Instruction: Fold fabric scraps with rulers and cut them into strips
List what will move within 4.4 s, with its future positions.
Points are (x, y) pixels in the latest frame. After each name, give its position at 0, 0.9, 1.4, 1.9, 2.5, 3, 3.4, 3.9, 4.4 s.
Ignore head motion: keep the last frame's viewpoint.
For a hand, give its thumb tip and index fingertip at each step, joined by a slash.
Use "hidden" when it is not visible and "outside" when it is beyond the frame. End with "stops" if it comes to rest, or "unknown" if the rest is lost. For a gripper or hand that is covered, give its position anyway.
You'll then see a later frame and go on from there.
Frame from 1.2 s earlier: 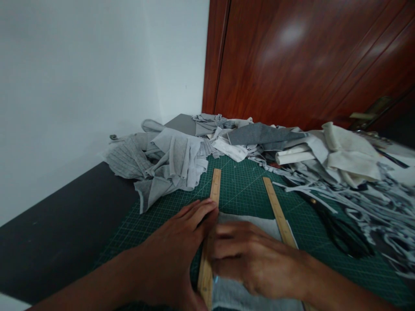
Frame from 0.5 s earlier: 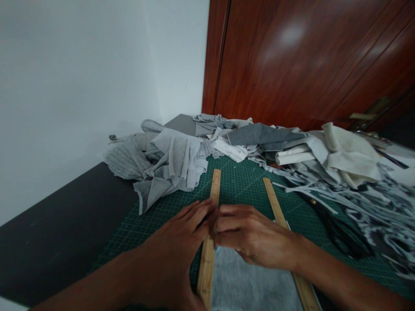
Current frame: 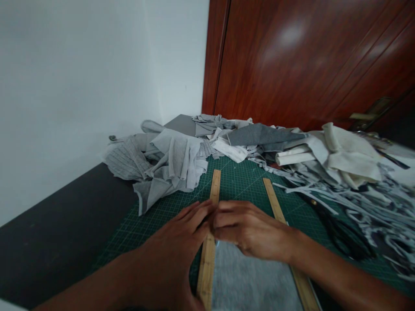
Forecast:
wooden ruler: (209, 244) (208, 240) (209, 242) (209, 241) (209, 241) (209, 241) (211, 247) (219, 262) (222, 251)
wooden ruler: (282, 222) (282, 222) (282, 222) (282, 222) (282, 222) (282, 222) (282, 222) (293, 255) (297, 238)
small pale blue tailor's chalk: (217, 242) (218, 225) (221, 213) (220, 218) (218, 217) (236, 211) (247, 206) (259, 188) (259, 188)
left hand: outside/(224, 219) outside/(223, 224) outside/(222, 219) outside/(225, 221) outside/(223, 220) outside/(221, 216) outside/(220, 216) outside/(224, 221) (196, 306)/(221, 216)
right hand: (219, 230)/(221, 247) (214, 223)/(219, 227) (226, 204)/(225, 217) (220, 209)/(221, 217) (216, 216)/(221, 221) (203, 289)/(213, 295) (251, 206)/(252, 218) (270, 204)/(276, 200) unknown

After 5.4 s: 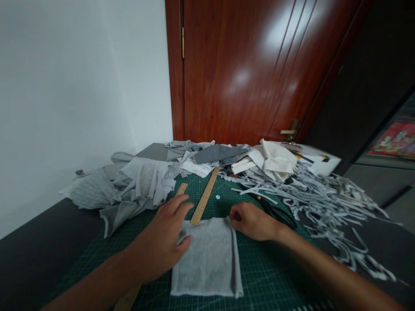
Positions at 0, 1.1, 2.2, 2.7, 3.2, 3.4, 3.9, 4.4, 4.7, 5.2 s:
wooden ruler: (159, 239) (162, 220) stops
grey fabric square: (206, 257) (210, 245) (210, 219) (209, 222) (212, 206) (208, 201) (203, 183) (201, 177) (193, 168) (192, 167)
black tailor scissors: (274, 210) (274, 210) (274, 210) (274, 210) (271, 207) (271, 204) (277, 223) (256, 223) (236, 211) (228, 205)
left hand: (186, 235)/(195, 208) (228, 225)/(223, 218) (221, 194)/(215, 196) (222, 202)/(216, 207) (228, 191)/(219, 189) (228, 187)/(219, 184) (220, 168)/(214, 165) (218, 165)/(212, 163) (208, 151)/(204, 152) (208, 150)/(204, 152)
right hand: (228, 224)/(232, 225) (225, 196)/(226, 204) (224, 198)/(228, 208) (231, 207)/(235, 219) (283, 222)/(270, 206) (283, 223)/(265, 200) (274, 228)/(267, 223) (261, 230)/(240, 238) (246, 243)/(232, 223) (233, 236)/(222, 209)

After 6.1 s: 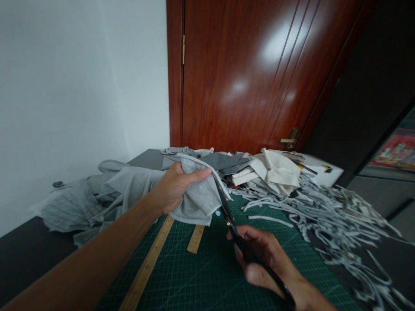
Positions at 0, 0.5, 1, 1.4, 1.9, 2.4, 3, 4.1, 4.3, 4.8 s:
black tailor scissors: (235, 235) (236, 236) (235, 239) (236, 241) (235, 242) stops
left hand: (216, 173)/(212, 173) (216, 174)/(212, 176) (209, 176)/(210, 176) (213, 175)/(209, 174) (212, 178)/(208, 176) (205, 176)/(201, 172) (209, 172)/(204, 176) (208, 172)/(206, 170) (209, 169)/(207, 175) (212, 173)/(208, 181)
right hand: (249, 280)/(230, 238) (249, 288)/(231, 242) (251, 282)/(232, 246) (245, 285)/(232, 248) (242, 283)/(233, 257) (236, 282)/(232, 260) (237, 283)/(229, 254) (233, 280)/(230, 258) (233, 279)/(230, 257) (243, 291)/(232, 250)

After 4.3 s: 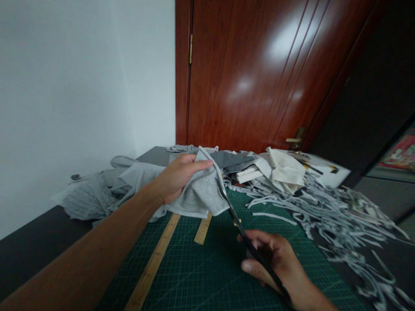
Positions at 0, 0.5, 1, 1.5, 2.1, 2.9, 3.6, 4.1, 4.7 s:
grey fabric square: (201, 190) (203, 191) (204, 194) (203, 193) (201, 203) (201, 208) (198, 211) (194, 216) (191, 221)
left hand: (217, 164)/(214, 170) (220, 168)/(216, 176) (222, 170)/(220, 175) (219, 168)/(216, 173) (219, 190)/(216, 167) (220, 195)/(217, 173) (220, 197)/(217, 177) (216, 202)/(214, 178) (215, 207)/(214, 181)
right hand: (238, 266)/(235, 247) (247, 275)/(237, 241) (239, 267)/(235, 243) (236, 271)/(232, 246) (242, 275)/(237, 243) (238, 273)/(234, 243) (235, 271)/(233, 248) (237, 276)/(234, 244) (233, 273)/(232, 247)

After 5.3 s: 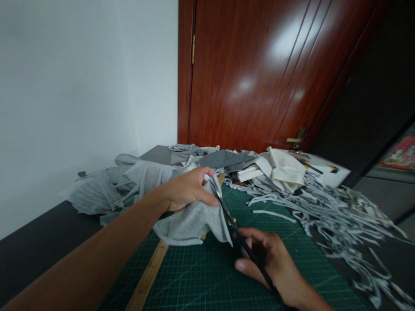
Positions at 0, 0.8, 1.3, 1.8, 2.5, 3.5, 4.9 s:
grey fabric square: (196, 219) (198, 222) (202, 222) (214, 209) (216, 228) (256, 215) (251, 212)
black tailor scissors: (236, 232) (236, 231) (240, 229) (256, 212) (244, 194) (287, 185) (292, 182)
left hand: (221, 208)/(218, 181) (223, 215)/(221, 187) (224, 211)/(221, 185) (235, 182)/(218, 176) (245, 200)/(230, 194) (256, 224)/(235, 203) (238, 218)/(235, 191)
right hand: (233, 264)/(232, 242) (233, 266)/(231, 241) (231, 258)/(232, 240) (245, 224)/(245, 213) (234, 220)/(236, 199) (272, 192)/(274, 191) (275, 188)/(277, 186)

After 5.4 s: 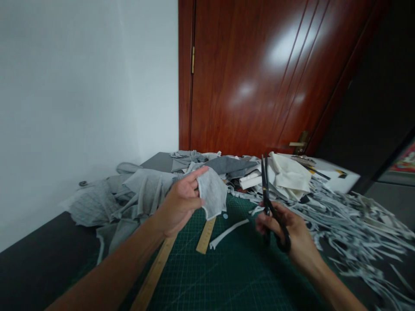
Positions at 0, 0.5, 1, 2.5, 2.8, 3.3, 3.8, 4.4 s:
grey fabric square: (213, 192) (187, 172) (192, 175) (199, 182) stops
black tailor scissors: (268, 205) (230, 240) (231, 241) (227, 241) stops
left hand: (212, 203)/(209, 168) (189, 186)/(183, 150) (198, 189)/(187, 152) (206, 194)/(194, 158) (205, 194)/(194, 157) (201, 196)/(191, 156) (207, 197)/(183, 152) (210, 200)/(181, 153)
right hand: (257, 214)/(259, 208) (235, 283)/(223, 249) (232, 287)/(224, 250) (220, 280)/(219, 258) (219, 279)/(219, 260) (217, 275)/(218, 259) (220, 277)/(219, 255) (220, 283)/(220, 257)

